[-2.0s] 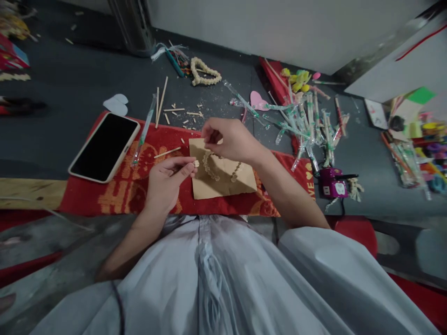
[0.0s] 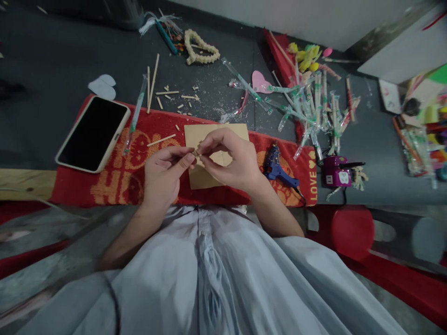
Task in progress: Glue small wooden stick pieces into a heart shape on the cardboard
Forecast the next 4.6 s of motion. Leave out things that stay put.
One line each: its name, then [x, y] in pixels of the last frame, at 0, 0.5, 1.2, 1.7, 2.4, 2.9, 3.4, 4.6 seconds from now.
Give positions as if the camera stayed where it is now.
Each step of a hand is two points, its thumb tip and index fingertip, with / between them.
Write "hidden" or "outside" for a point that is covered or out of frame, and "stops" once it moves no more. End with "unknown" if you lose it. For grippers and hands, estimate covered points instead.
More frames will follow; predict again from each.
small cluster of glued wooden stick pieces: [196, 154] [197, 155] [199, 154] [205, 147] [204, 145] [203, 147] [203, 147] [200, 152]
left hand: [200, 155]/[188, 151] [200, 153]/[188, 151] [200, 151]/[190, 151] [207, 147]/[197, 142] [204, 147]/[195, 141] [204, 148]/[196, 143] [203, 148]/[196, 145] [200, 157]/[201, 150]
right hand: [203, 157]/[199, 151] [204, 157]/[200, 148] [202, 156]/[216, 146] [210, 140]/[223, 140] [208, 149]/[219, 146] [209, 149]/[205, 149] [208, 150]/[205, 149] [204, 154]/[199, 154]

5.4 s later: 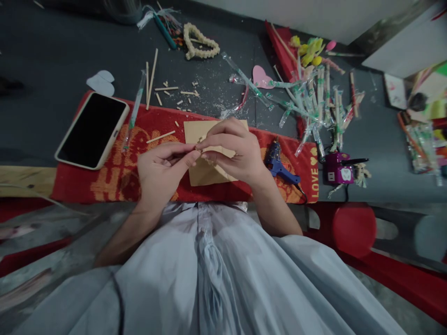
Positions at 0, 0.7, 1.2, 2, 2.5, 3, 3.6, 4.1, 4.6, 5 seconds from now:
small cluster of glued wooden stick pieces: [199, 149] [187, 137] [187, 135] [139, 114] [174, 126] [190, 134] [199, 139] [212, 141] [225, 139] [214, 141]
left hand: [201, 153]/[193, 146] [188, 133]/[184, 139] [189, 134]/[183, 135] [146, 112]/[136, 115] [181, 128]/[172, 127] [196, 135]/[185, 132] [202, 140]/[193, 134] [208, 144]/[208, 140] [188, 138]/[183, 133] [192, 142]/[188, 138]
right hand: [201, 156]/[195, 148] [191, 147]/[199, 135] [191, 138]/[195, 134] [260, 110]/[265, 101] [253, 111]/[256, 112] [254, 109]/[258, 114] [249, 115]/[244, 111] [215, 141]/[207, 141] [232, 137]/[230, 141] [223, 146]/[215, 144]

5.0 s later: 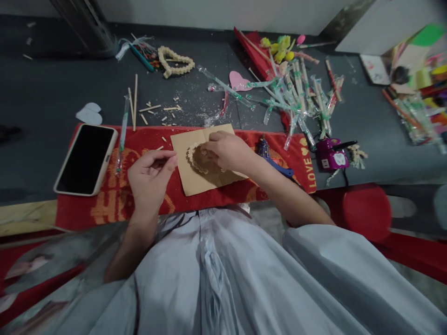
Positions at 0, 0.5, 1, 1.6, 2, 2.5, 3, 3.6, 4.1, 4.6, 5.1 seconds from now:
blue hot glue gun: [266, 156] [266, 156] [266, 156] [266, 156] [266, 156] [266, 156] [267, 160] [299, 141] [249, 156] [239, 157] [236, 155]
small cluster of glued wooden stick pieces: [203, 150] [202, 149] [199, 156] [195, 159] [196, 160] [192, 156] [210, 155] [209, 147] [191, 150] [187, 154] [185, 154]
left hand: [177, 157]/[173, 154] [189, 159]/[187, 156] [202, 159]/[196, 159] [199, 161]/[191, 157] [196, 161]/[190, 158] [197, 158]/[186, 153] [214, 158]/[206, 150] [214, 151]/[203, 146] [197, 151]/[188, 146] [191, 155]/[184, 149] [190, 153]/[182, 150]
right hand: [212, 153]/[205, 153] [209, 153]/[202, 152] [199, 155]/[199, 156] [195, 163]/[194, 159] [200, 158]/[193, 160] [237, 136]/[234, 141] [270, 170]/[271, 158] [284, 153]/[280, 163] [248, 170]/[243, 181] [240, 170]/[240, 181] [239, 168]/[241, 180]

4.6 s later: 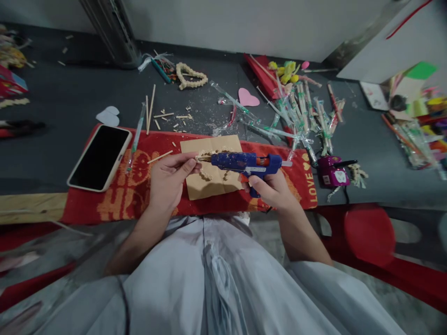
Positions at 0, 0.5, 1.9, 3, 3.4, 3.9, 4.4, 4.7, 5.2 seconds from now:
blue hot glue gun: [248, 165] [245, 163] [247, 163] [265, 159] [268, 158] [255, 161] stops
small cluster of glued wooden stick pieces: [198, 159] [196, 159] [196, 159] [195, 156] [194, 156] [181, 154] [178, 154] [179, 155] [181, 156]
short wooden stick piece: hidden hidden hidden hidden hidden hidden [189, 111] [189, 111] [191, 127]
left hand: [202, 160]/[195, 154] [201, 158]/[193, 154] [200, 158]/[193, 154] [199, 157]/[192, 153] [198, 158]/[191, 153] [186, 156]/[179, 152] [180, 154]/[178, 153] [179, 154]/[179, 154] [183, 157]/[179, 148]

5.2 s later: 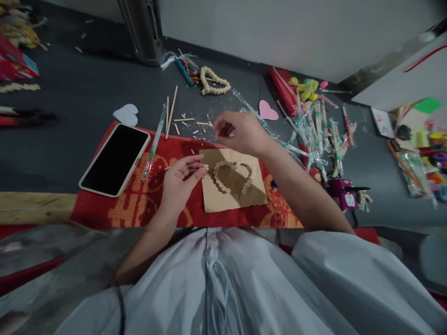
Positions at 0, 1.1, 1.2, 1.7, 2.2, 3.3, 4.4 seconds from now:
small cluster of glued wooden stick pieces: [206, 167] [221, 172] [221, 171] [214, 170] [209, 166] [209, 169] [211, 171]
short wooden stick piece: [217, 137] [223, 168] [223, 167] [220, 170] hidden hidden hidden
left hand: [210, 169]/[203, 158] [224, 181]/[217, 165] [224, 182]/[217, 165] [216, 172]/[207, 162] [212, 170]/[204, 162] [211, 170]/[202, 164] [210, 173]/[207, 167]
right hand: [221, 137]/[213, 133] [230, 163]/[221, 158] [229, 163]/[221, 159] [222, 170]/[224, 167] [215, 166]/[221, 164] [214, 170]/[212, 171] [214, 173]/[210, 172]

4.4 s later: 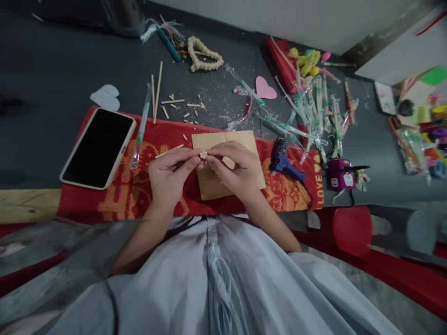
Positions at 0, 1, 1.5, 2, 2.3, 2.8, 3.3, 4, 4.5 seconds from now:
small cluster of glued wooden stick pieces: [203, 155] [204, 157] [205, 159] [218, 182] [224, 193] [232, 195] [234, 195] [244, 192] [240, 189]
left hand: [202, 157]/[199, 151] [201, 158]/[200, 153] [202, 160]/[205, 156] [212, 182]/[218, 179] [218, 194]/[223, 193] [226, 195]/[231, 196] [228, 195]/[234, 195] [226, 190]/[229, 192] [220, 187]/[223, 187]
right hand: [206, 158]/[202, 157] [205, 160]/[202, 157] [207, 160]/[204, 160] [219, 184]/[217, 182] [226, 196]/[223, 195] [233, 198]/[230, 196] [235, 199]/[234, 195] [244, 195]/[243, 192] [241, 190]/[240, 188]

